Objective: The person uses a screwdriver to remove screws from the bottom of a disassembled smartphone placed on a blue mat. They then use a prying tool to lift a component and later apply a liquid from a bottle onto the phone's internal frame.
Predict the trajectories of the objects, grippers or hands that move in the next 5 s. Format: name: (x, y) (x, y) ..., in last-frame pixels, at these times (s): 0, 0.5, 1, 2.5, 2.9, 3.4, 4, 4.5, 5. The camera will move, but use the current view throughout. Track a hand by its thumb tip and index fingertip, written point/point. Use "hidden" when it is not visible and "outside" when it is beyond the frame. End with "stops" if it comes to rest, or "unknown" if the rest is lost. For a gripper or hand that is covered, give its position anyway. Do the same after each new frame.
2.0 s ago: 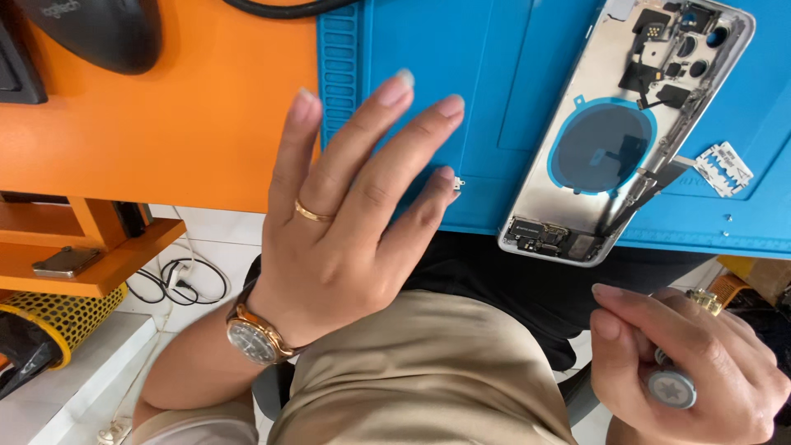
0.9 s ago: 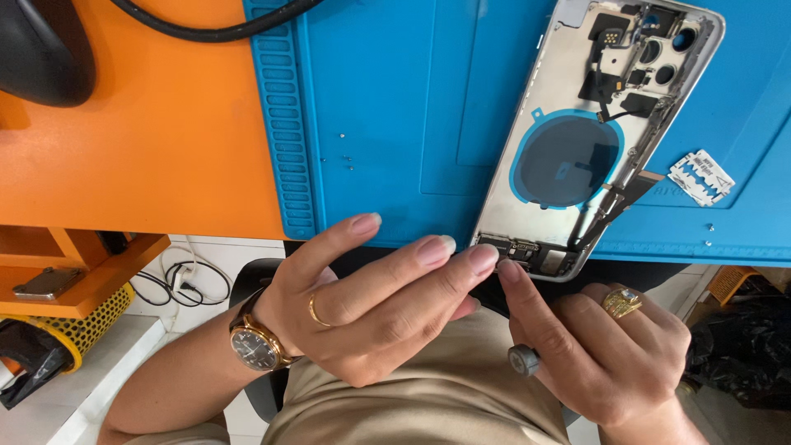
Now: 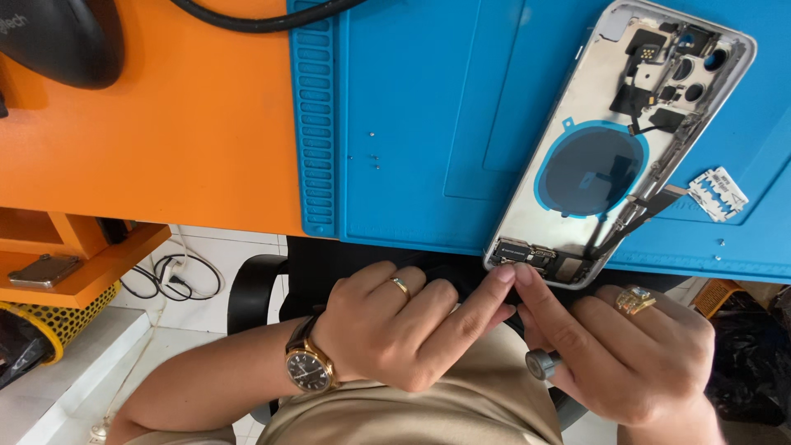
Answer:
screwdriver with gray star cap: (541, 362) outside outside hidden hidden hidden hidden hidden hidden
dark blue precision screwdriver: hidden outside outside hidden hidden hidden (474, 176) (367, 144) (333, 148)
small metal bracket: (510, 263) (507, 263) (505, 253) (522, 271) (538, 274) (500, 266) (526, 275) (526, 276) (510, 275)
tiny screw: (372, 133) (372, 133) (372, 133) (372, 133) (372, 133) (372, 133) (372, 133) (373, 153) (355, 159)
left hand: (509, 313)/(514, 275) (508, 329)/(510, 271) (502, 332)/(511, 266) (501, 321)/(523, 283) (494, 329)/(535, 287) (498, 336)/(507, 280) (511, 315)/(522, 283) (499, 318)/(522, 286) (491, 316)/(507, 285)
right hand: (529, 323)/(519, 274) outside outside unknown

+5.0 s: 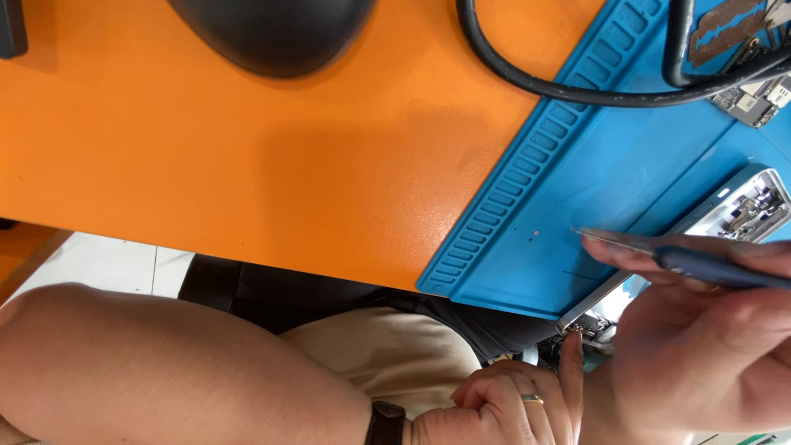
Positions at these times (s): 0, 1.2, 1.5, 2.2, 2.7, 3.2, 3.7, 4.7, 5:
dark blue precision screwdriver: (704, 265) (692, 216) (698, 219) (709, 437) (705, 419) (687, 426) (628, 371) (625, 379) (645, 360)
small metal bracket: (573, 329) (573, 329) (575, 330) (580, 333) (585, 332) (591, 330) (593, 330) (582, 331) (588, 335)
tiny screw: (576, 230) (561, 202) (564, 202) hidden hidden hidden hidden hidden hidden
left hand: (552, 366)/(568, 337) (538, 360)/(571, 337) (546, 364)/(571, 336) (552, 374)/(576, 331) (559, 374)/(583, 331) (561, 377)/(586, 330) (564, 366)/(590, 334) (605, 378)/(567, 361) (596, 351)/(556, 377)
right hand: (781, 306)/(726, 249) (780, 241)/(729, 202) (782, 240)/(729, 204) (711, 428)/(711, 407) (699, 409)/(697, 390) (662, 412)/(675, 391) (617, 414)/(670, 395) (607, 413)/(645, 398) unknown

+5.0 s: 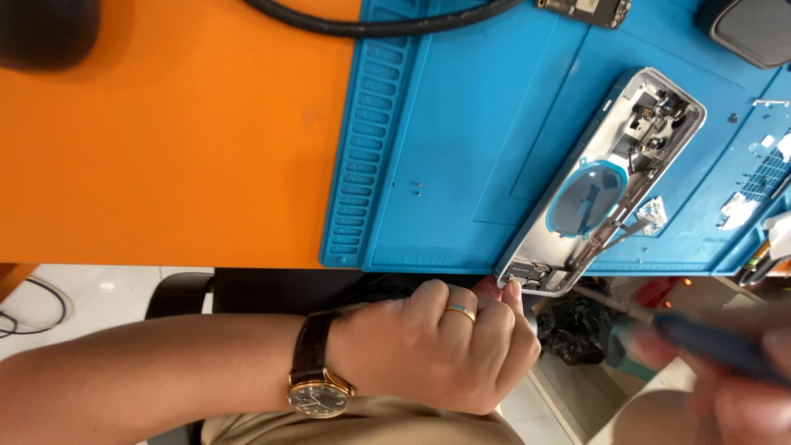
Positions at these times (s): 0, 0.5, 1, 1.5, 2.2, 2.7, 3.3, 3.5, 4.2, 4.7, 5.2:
dark blue precision screwdriver: (579, 294) (577, 217) (563, 208) (569, 214) (602, 375) (586, 367) (584, 365) (578, 364) (546, 337) (557, 340) (675, 340)
left hand: (522, 293)/(491, 329) (516, 295)/(502, 320) (509, 295)/(502, 313) (517, 299)/(501, 322) (530, 303)/(498, 320) (530, 309)/(496, 319) (529, 306)/(499, 315) (530, 306)/(500, 317) (519, 304)/(490, 317) (522, 301)/(495, 317) (527, 301)/(489, 329)

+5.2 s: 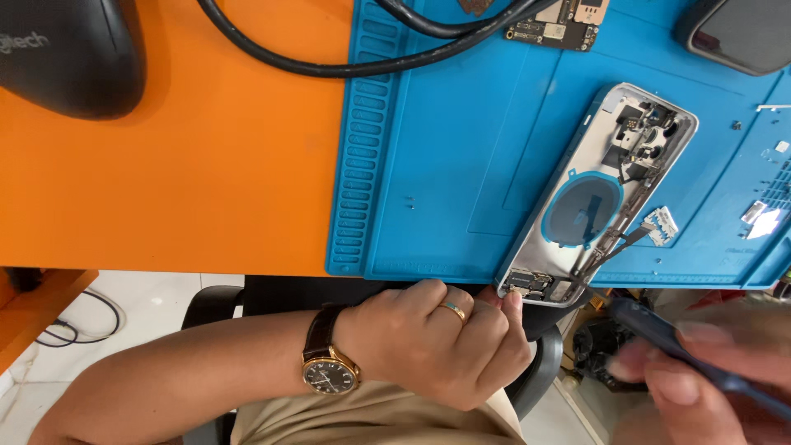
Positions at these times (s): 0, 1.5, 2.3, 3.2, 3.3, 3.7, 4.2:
dark blue precision screwdriver: (686, 352) (684, 365) (640, 404) (653, 411) (651, 410) (641, 392) (607, 370)
tiny screw: (409, 206) hidden (534, 399) (538, 382) (534, 378) hidden hidden
left hand: (525, 310)/(489, 337) (520, 312)/(488, 331) (517, 402)/(528, 381) (516, 390)/(526, 372) (521, 388)/(524, 368) (514, 315)/(532, 310) (504, 317)/(526, 300)
right hand: (688, 373)/(675, 357) (655, 350)/(583, 314) (651, 428)/(622, 391) (649, 421)/(629, 389) (650, 419)/(628, 386) (648, 374)/(599, 365) (576, 345)/(608, 336)

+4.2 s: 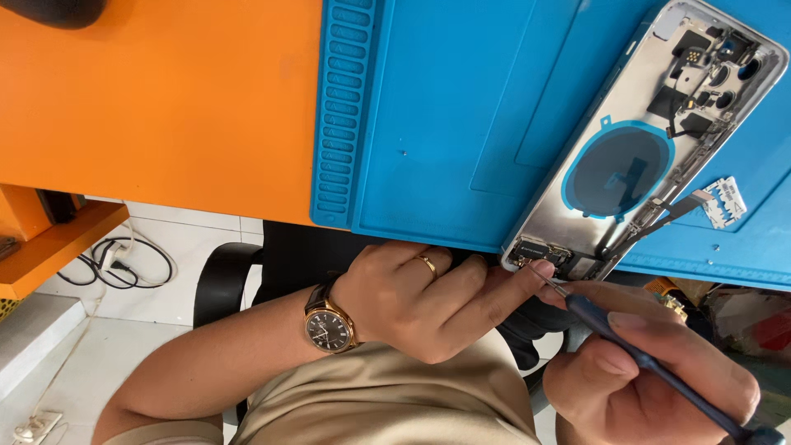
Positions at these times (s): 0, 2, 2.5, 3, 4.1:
dark blue precision screwdriver: (643, 358) hidden hidden (681, 382) (537, 388)
left hand: (522, 287)/(551, 268) (527, 287)/(542, 285) (523, 288)/(537, 280) (516, 293)/(545, 285) (526, 251)/(534, 243)

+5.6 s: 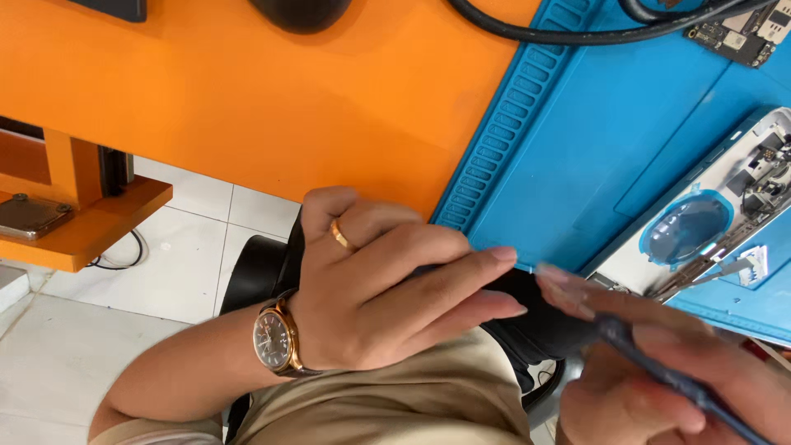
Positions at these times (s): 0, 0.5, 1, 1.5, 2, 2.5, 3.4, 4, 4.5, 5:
dark blue precision screwdriver: (674, 378) (632, 442) outside outside outside (648, 442) (686, 396) (686, 393) (671, 397) (646, 350)
tiny screw: (544, 254) (547, 369) (562, 387) (561, 383) (561, 382) (556, 367) hidden hidden hidden hidden
left hand: (522, 307)/(504, 259) (533, 362)/(549, 358) (530, 364)/(561, 371) (526, 353)/(565, 370) (523, 350)/(563, 366) (555, 364)/(561, 345) (598, 293)/(643, 254) (598, 294)/(641, 253) (605, 296)/(637, 252) (604, 296)/(631, 246)
right hand: (660, 348)/(660, 327) outside/(639, 425) outside outside/(659, 441) outside/(658, 438) outside/(668, 430) (667, 389)/(666, 353) (665, 380)/(670, 350) (630, 357)/(637, 343) (613, 402)/(676, 337)

